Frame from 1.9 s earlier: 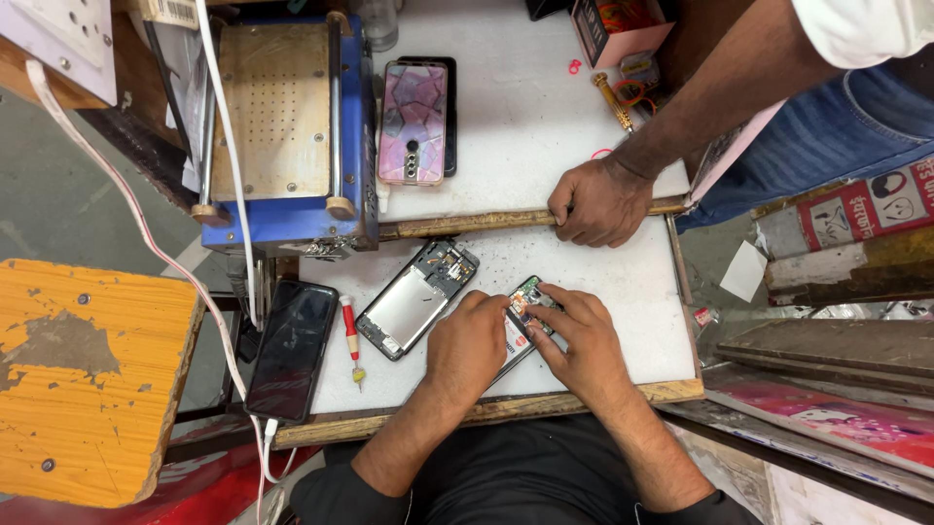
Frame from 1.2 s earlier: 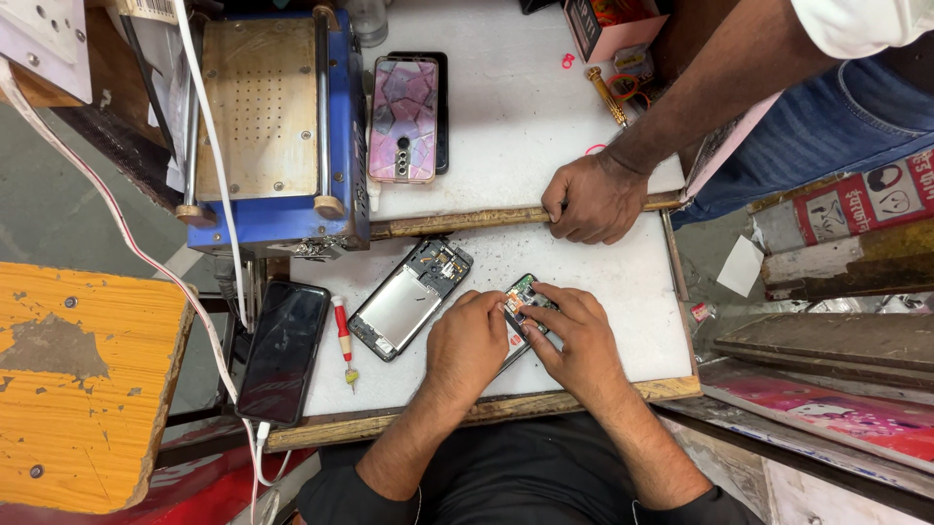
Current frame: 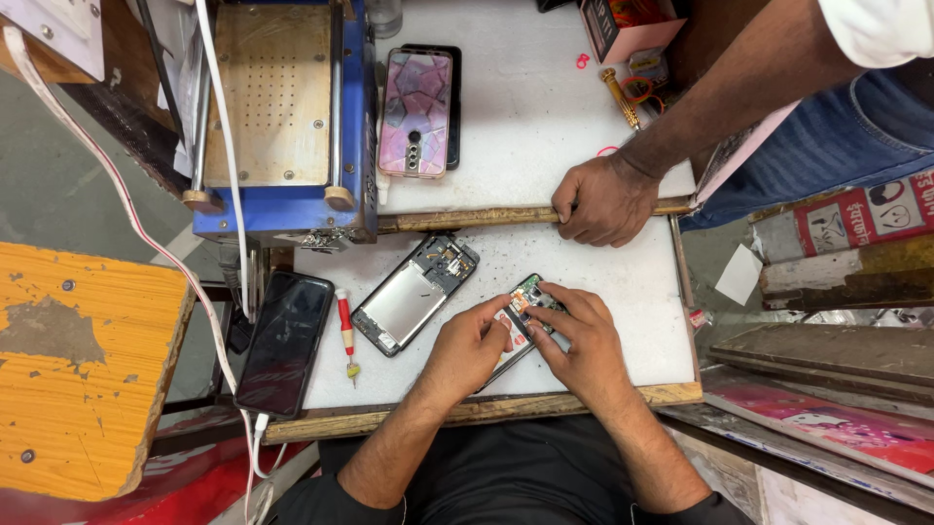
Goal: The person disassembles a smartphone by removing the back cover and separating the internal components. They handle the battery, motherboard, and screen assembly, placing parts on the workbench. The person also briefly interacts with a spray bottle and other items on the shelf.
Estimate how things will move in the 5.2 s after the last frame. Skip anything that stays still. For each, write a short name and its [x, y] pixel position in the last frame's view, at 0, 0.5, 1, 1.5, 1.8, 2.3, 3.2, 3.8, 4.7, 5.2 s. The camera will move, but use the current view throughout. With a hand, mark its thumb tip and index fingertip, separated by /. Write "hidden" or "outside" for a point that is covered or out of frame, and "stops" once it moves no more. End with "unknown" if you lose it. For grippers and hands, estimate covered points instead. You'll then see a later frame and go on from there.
left hand: [501, 327]/[510, 298] [503, 325]/[506, 293] [513, 325]/[510, 295] [504, 318]/[512, 306] [540, 349]/[518, 304] [541, 350]/[534, 328] [409, 308]/[400, 292] [517, 324]/[521, 315] [515, 321]/[515, 315] [511, 302]/[509, 292]
right hand: [530, 331]/[530, 309] [591, 303]/[586, 276] [583, 304]/[579, 276] [582, 305]/[578, 279] [581, 307]/[577, 281] [581, 305]/[575, 284] [577, 308]/[562, 296] stops

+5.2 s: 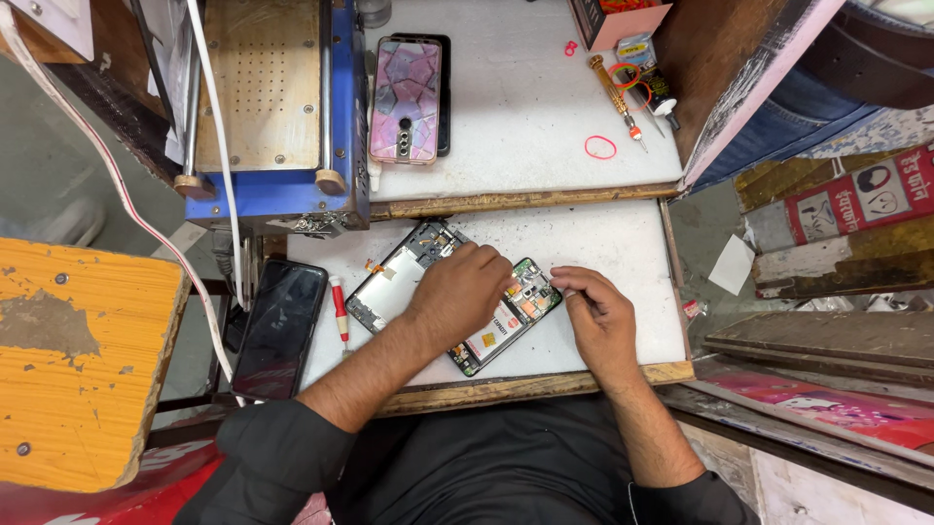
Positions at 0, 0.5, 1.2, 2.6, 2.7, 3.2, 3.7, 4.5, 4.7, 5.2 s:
opened smartphone with white battery and exposed board: [505, 318] [505, 318] [501, 313] [493, 318] [493, 318] [478, 321] [482, 321] stops
metal tweezers: [649, 117] [649, 117] [649, 117] [649, 117] [649, 117] [649, 117] [649, 117] [653, 100] [654, 95] [434, 369]
left hand: [506, 289]/[503, 279] [471, 276]/[468, 269] [489, 375]/[470, 305] [491, 305]/[500, 293] [450, 312]/[451, 301] [435, 362]/[430, 344] [434, 365]/[429, 349] [430, 365]/[426, 354] [427, 365]/[425, 353] [445, 381]/[451, 366]
right hand: [570, 292]/[554, 283] [570, 292]/[556, 282] [574, 291]/[558, 280] [567, 293]/[552, 282] [566, 295]/[549, 285] [531, 330]/[513, 315] [504, 348]/[508, 335] [658, 139]/[654, 115] [684, 141]/[682, 117] [473, 406]/[475, 400]

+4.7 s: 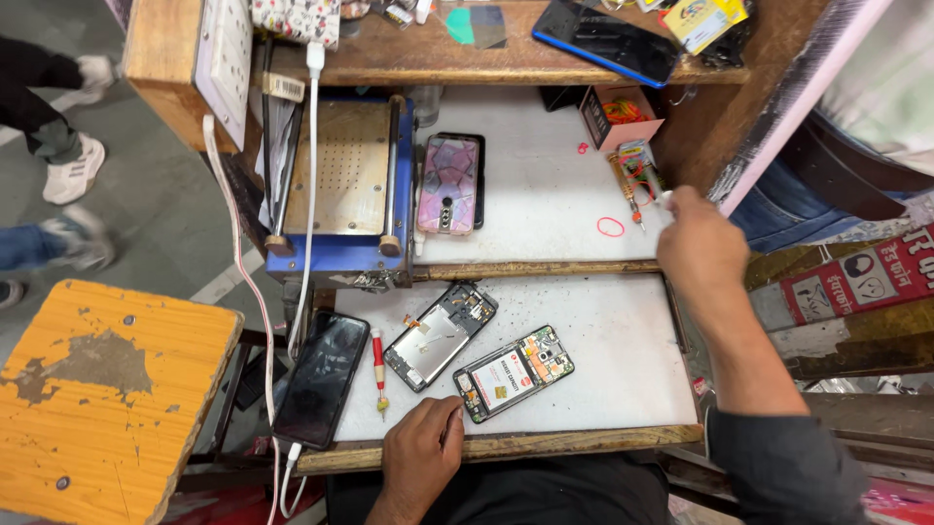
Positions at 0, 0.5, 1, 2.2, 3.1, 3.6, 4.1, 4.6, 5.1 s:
metal tweezers: [654, 187] [467, 415] [453, 415] hidden [469, 337] [481, 341] [476, 346] [457, 364] [467, 331]
left hand: [458, 413]/[456, 400] [479, 425]/[483, 412] [445, 428]/[458, 412] [476, 347]/[472, 350] [478, 333]/[469, 334] [489, 337]/[478, 339] [480, 341]/[476, 350] [479, 352]/[475, 356] [472, 319]/[473, 328]
right hand: [681, 223]/[677, 204] [499, 456]/[501, 449] [556, 392]/[548, 382] [522, 405]/[513, 361] [523, 416]/[503, 351] [522, 413]/[513, 361] [518, 412]/[518, 364] [520, 413]/[518, 353] [523, 410]/[518, 355]

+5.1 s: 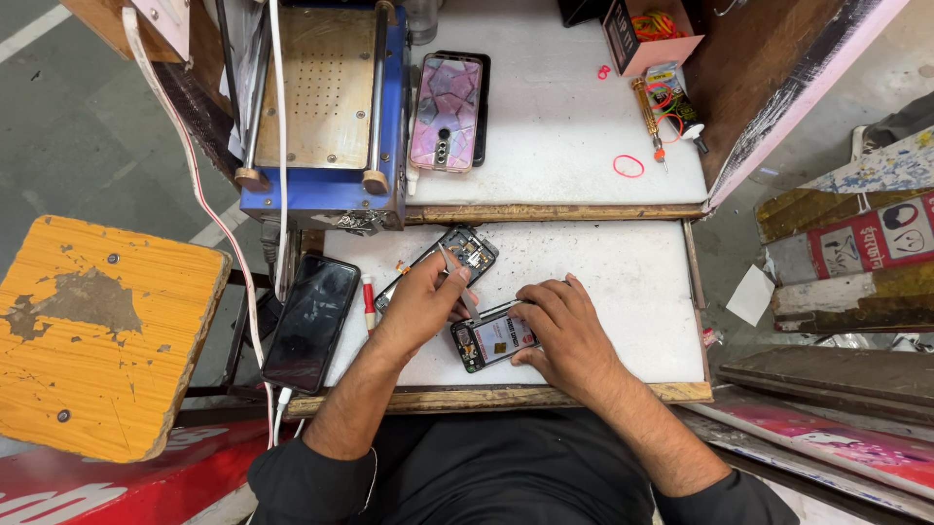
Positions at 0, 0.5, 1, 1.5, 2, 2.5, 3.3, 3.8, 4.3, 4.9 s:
left hand: [465, 270]/[467, 280] [436, 323]/[444, 328] [464, 348]/[472, 348] [449, 341]/[462, 345] [433, 341]/[454, 340] [439, 342]/[458, 341] [479, 347]/[482, 336] [484, 345]/[494, 325] [482, 330]/[490, 318] [445, 339]/[449, 314]
right hand: [515, 366]/[512, 310] [515, 336]/[508, 299] [521, 314]/[504, 301] [523, 312]/[506, 300] [529, 341]/[531, 323] [531, 352]/[531, 343] [534, 351]/[531, 340] [530, 360]/[523, 341] [527, 361]/[520, 351] [531, 308]/[519, 291]

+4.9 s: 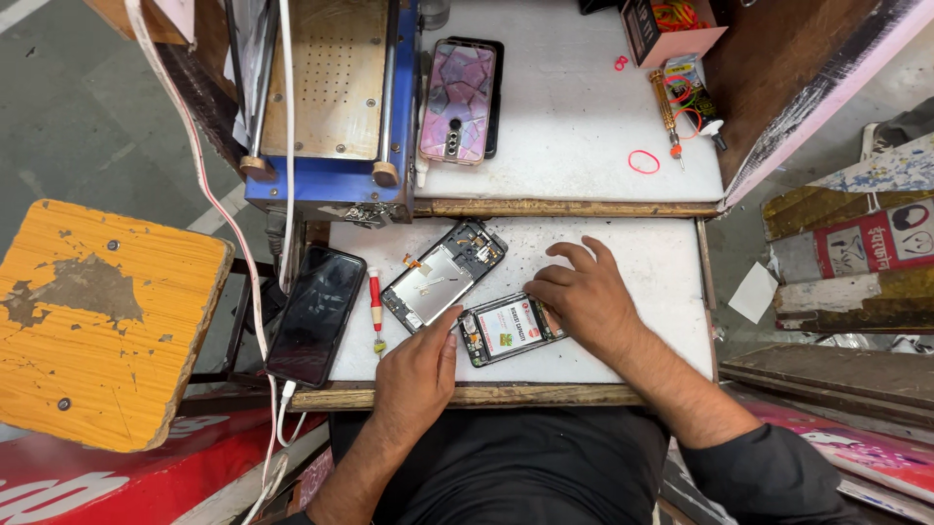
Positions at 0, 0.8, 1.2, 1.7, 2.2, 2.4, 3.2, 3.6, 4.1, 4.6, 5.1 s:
opened smartphone with white battery and exposed board: [521, 324] [518, 322] [521, 319] [524, 321] [510, 325] [509, 326] [504, 327] stops
left hand: [455, 335]/[458, 309] [479, 360]/[487, 338] [490, 366]/[495, 343] [484, 356]/[488, 337] [462, 338]/[462, 322] stops
right hand: [542, 304]/[529, 287] [541, 297]/[526, 282] [545, 297]/[529, 286] [545, 295]/[530, 282] [501, 331]/[494, 307] [500, 333]/[493, 310] [495, 321]/[492, 305] stops

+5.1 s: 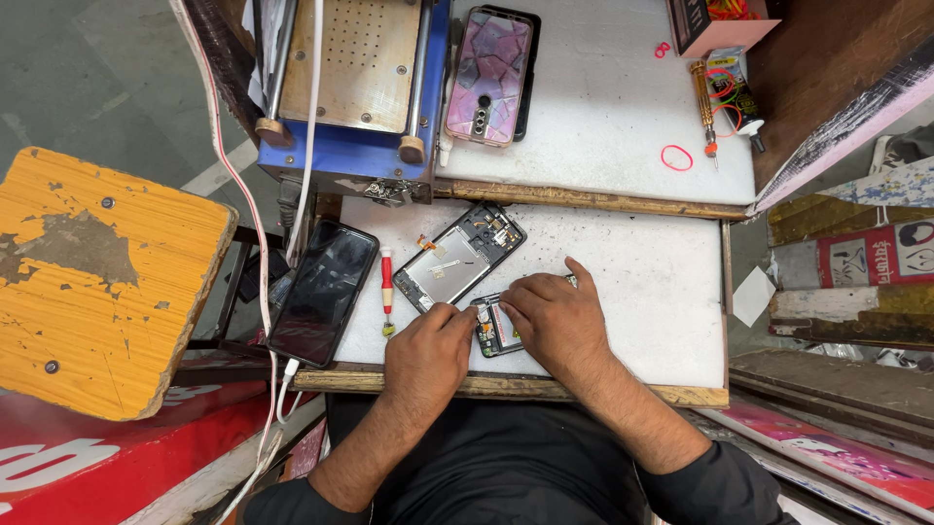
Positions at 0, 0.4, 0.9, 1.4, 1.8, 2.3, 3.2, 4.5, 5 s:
left hand: [471, 329]/[472, 311] [472, 326]/[472, 310] [473, 328]/[475, 309] [423, 333]/[422, 319] [358, 300]/[315, 273] [360, 303]/[322, 284] [362, 295]/[317, 272] [504, 368]/[488, 319] [505, 369]/[484, 320]
right hand: [507, 308]/[509, 299] [507, 307]/[509, 299] [505, 307]/[507, 297] [486, 309]/[507, 308] [490, 308]/[509, 307] [493, 306]/[508, 304] [502, 309]/[508, 303] [513, 313]/[506, 297] [508, 319]/[504, 304]

